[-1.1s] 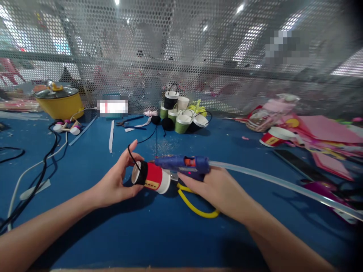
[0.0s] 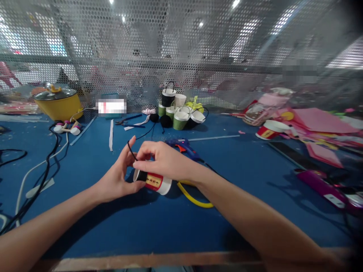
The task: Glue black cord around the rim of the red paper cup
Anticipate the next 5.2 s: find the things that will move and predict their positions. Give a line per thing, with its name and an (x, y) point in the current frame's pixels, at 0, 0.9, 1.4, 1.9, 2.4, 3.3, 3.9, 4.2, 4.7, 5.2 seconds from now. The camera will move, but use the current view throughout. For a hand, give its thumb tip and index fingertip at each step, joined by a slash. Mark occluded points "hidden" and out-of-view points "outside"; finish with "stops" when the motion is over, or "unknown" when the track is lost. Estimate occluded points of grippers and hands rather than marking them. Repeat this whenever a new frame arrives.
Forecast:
red paper cup: (153, 181) (157, 182) (158, 181) (155, 177) (147, 182) (160, 194) (154, 178) (153, 175) (150, 173) (149, 172)
blue hot glue gun: (180, 145) (180, 145) (180, 145) (180, 145) (180, 145) (180, 145) (180, 145) (180, 139) (183, 157) (183, 165)
black cord: (132, 150) (150, 154) (150, 154) (152, 152) (146, 160) (143, 157) (141, 149) stops
left hand: (146, 181)/(136, 136) (147, 188)/(139, 138) (147, 187)/(139, 138) (147, 183)/(145, 146) (146, 181)/(146, 151) (149, 196)/(158, 175) (144, 181)/(150, 159) (143, 179)/(148, 155) (141, 177)/(146, 153) (142, 176)/(144, 152)
right hand: (134, 163)/(138, 167) (149, 157)/(155, 162) (151, 156)/(158, 163) (153, 154)/(160, 162) (145, 166)/(146, 167) (135, 148)/(142, 151) (187, 152)/(188, 151) (186, 149)/(183, 146) (177, 168)/(180, 173) unknown

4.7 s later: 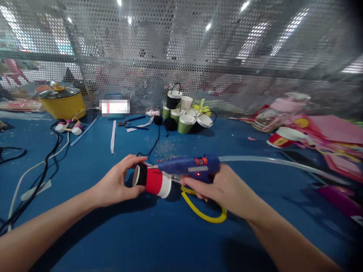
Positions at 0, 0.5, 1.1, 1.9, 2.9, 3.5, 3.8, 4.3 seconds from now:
blue hot glue gun: (190, 166) (190, 175) (190, 186) (190, 178) (191, 187) (192, 185) (191, 178) (192, 178)

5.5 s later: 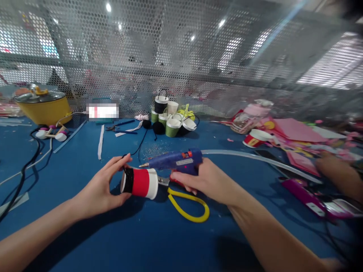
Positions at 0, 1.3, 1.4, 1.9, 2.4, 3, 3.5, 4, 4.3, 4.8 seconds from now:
red paper cup: (140, 182) (137, 190) (137, 190) (137, 190) (137, 190) (137, 190) (137, 190) (140, 189) (146, 194) (144, 214)
blue hot glue gun: (177, 162) (165, 159) (163, 158) (164, 158) (163, 158) (166, 157) (174, 146) (166, 149) (172, 154) (172, 154)
black cord: (130, 154) (130, 154) (130, 154) (130, 154) (130, 154) (130, 154) (130, 154) (130, 154) (130, 154) (132, 186)
right hand: (171, 174)/(183, 184) (156, 162)/(156, 159) (156, 163)/(157, 159) (156, 165)/(157, 157) (156, 167)/(158, 164) (157, 167)/(170, 175) (167, 154)/(172, 158) (167, 149)/(173, 156) (144, 159)/(150, 174) (127, 184)/(132, 192)

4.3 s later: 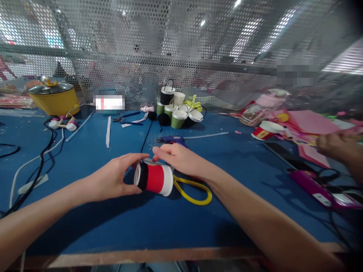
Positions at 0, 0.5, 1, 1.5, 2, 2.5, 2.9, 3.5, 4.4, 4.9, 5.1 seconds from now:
red paper cup: (154, 178) (152, 195) (144, 184) (162, 197) (164, 201) (167, 199) (168, 198) (168, 200) (156, 183) (152, 177) (154, 184)
black cord: (142, 150) (142, 170) (127, 151) (163, 165) (161, 166) (158, 168) (156, 170) (151, 164) (155, 154) (155, 154) (154, 158)
left hand: (140, 188)/(148, 157) (131, 202)/(141, 183) (129, 194)/(128, 174) (147, 203)/(150, 178) (145, 206)/(151, 183) (144, 201)/(154, 184) (144, 198)/(158, 180) (146, 202)/(161, 187) (139, 188)/(150, 169) (146, 186)/(143, 167) (146, 191)/(147, 169)
right hand: (152, 147)/(158, 161) (137, 169)/(141, 176) (121, 132)/(120, 136) (166, 138)/(166, 143) (161, 142)/(163, 149) (155, 152)/(159, 158) (152, 158)/(156, 164) (148, 168)/(154, 173) (156, 188)/(150, 170) (148, 191)/(147, 165) (148, 165)/(151, 174)

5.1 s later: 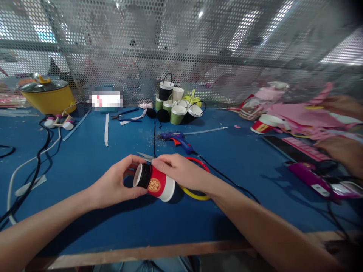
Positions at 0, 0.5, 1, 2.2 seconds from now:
black cord: (154, 155) (148, 156) (154, 159) (129, 157)
left hand: (148, 189)/(147, 167) (147, 187)/(142, 167) (146, 184)/(139, 166) (139, 172)/(141, 145)
right hand: (149, 162)/(151, 171) (145, 147)/(149, 154) (159, 163)/(145, 159) (177, 118)/(173, 123)

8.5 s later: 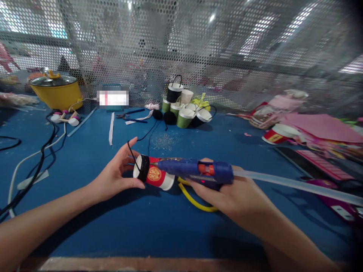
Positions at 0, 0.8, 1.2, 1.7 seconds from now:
blue hot glue gun: (196, 171) (184, 139) (172, 139) (183, 140)
black cord: (133, 154) (132, 153) (132, 152) (138, 145)
right hand: (193, 171)/(189, 185) (180, 147)/(185, 154) (175, 138)/(182, 146) (134, 155)/(140, 161)

